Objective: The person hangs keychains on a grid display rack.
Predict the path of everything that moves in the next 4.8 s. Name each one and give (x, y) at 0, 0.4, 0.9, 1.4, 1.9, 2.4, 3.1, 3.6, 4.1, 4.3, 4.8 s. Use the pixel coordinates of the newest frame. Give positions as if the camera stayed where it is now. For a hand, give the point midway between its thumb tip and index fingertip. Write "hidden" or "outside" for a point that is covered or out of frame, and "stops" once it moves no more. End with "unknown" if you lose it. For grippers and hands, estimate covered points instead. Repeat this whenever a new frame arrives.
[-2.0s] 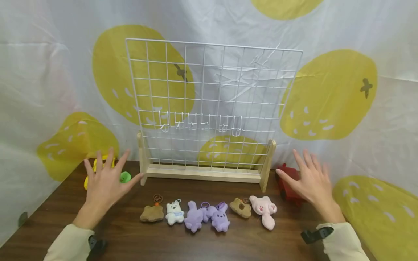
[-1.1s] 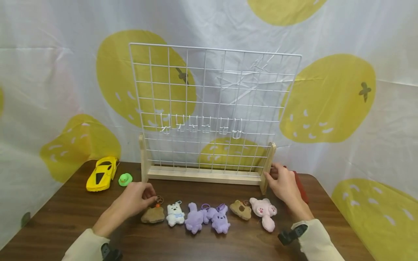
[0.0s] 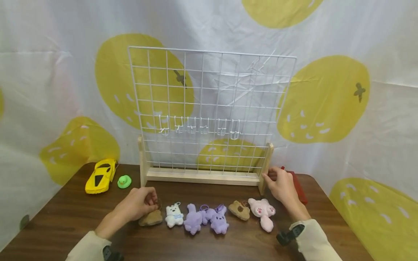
brown capybara plush keychain with orange top: (152, 217) (151, 217) (153, 209) (157, 190) (164, 164) (166, 152) (168, 152) (165, 151) stops
left hand: (163, 201) (162, 200) (161, 187) (160, 174) (167, 148) (167, 134) (167, 132) (167, 134) (168, 151) (173, 168) (181, 196)

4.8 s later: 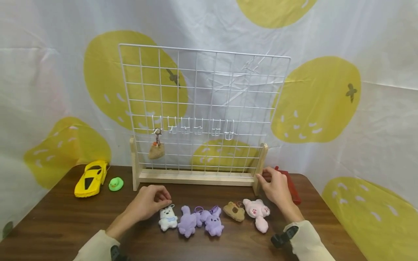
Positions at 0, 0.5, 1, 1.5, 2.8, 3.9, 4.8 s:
white bear plush keychain: (168, 219) (167, 220) (169, 220) (169, 219) (164, 224) (176, 184) (185, 150)
left hand: (175, 197) (174, 204) (175, 205) (174, 201) (174, 203) (179, 165) (179, 137)

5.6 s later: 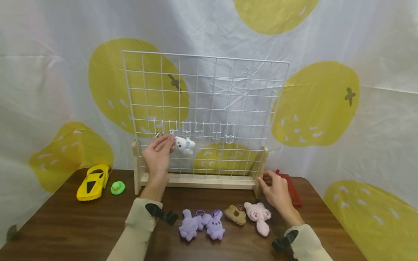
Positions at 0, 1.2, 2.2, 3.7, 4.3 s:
white bear plush keychain: (185, 145) (174, 147) stops
purple bunny plush keychain: (189, 226) (189, 226) (189, 228) (184, 234) (183, 236)
left hand: (177, 135) (176, 144) (201, 208) (195, 215) (193, 217)

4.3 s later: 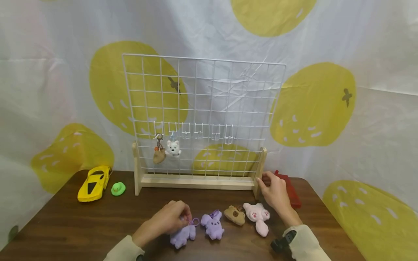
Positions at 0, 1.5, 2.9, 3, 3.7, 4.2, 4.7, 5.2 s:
purple bunny plush keychain: (183, 236) (192, 154) (187, 153) (186, 153) (186, 151) (180, 150) stops
left hand: (192, 218) (194, 141) (189, 139) (188, 138) (191, 142) (189, 150) (211, 184) (220, 207)

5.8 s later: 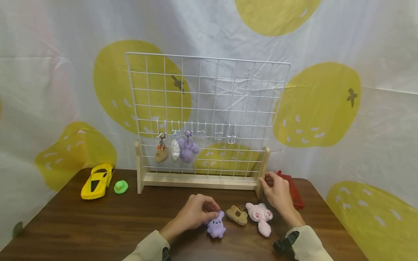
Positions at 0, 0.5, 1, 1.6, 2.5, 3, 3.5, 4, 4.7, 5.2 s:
purple bunny plush keychain: (216, 226) (215, 225) (214, 223) (202, 195) (204, 167) (205, 157) (205, 153) (208, 150) (206, 150) (201, 152)
left hand: (221, 208) (215, 202) (213, 196) (205, 174) (201, 146) (202, 139) (202, 137) (205, 135) (205, 136) (198, 139)

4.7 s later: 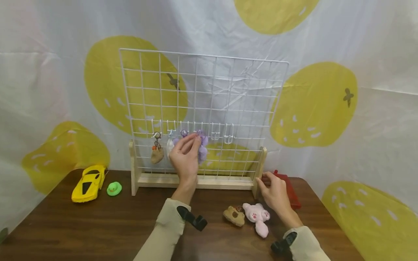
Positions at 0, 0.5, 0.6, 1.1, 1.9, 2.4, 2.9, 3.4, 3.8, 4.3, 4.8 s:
brown plush keychain with dark snout: (234, 216) (234, 216) (234, 216) (234, 216) (234, 216) (230, 221) (227, 222) (224, 222) (224, 218) (227, 196) (225, 186)
left hand: (202, 136) (195, 139) (197, 143) (225, 174) (240, 197) (238, 207) (232, 207) (231, 206) (230, 200) (230, 185) (227, 172)

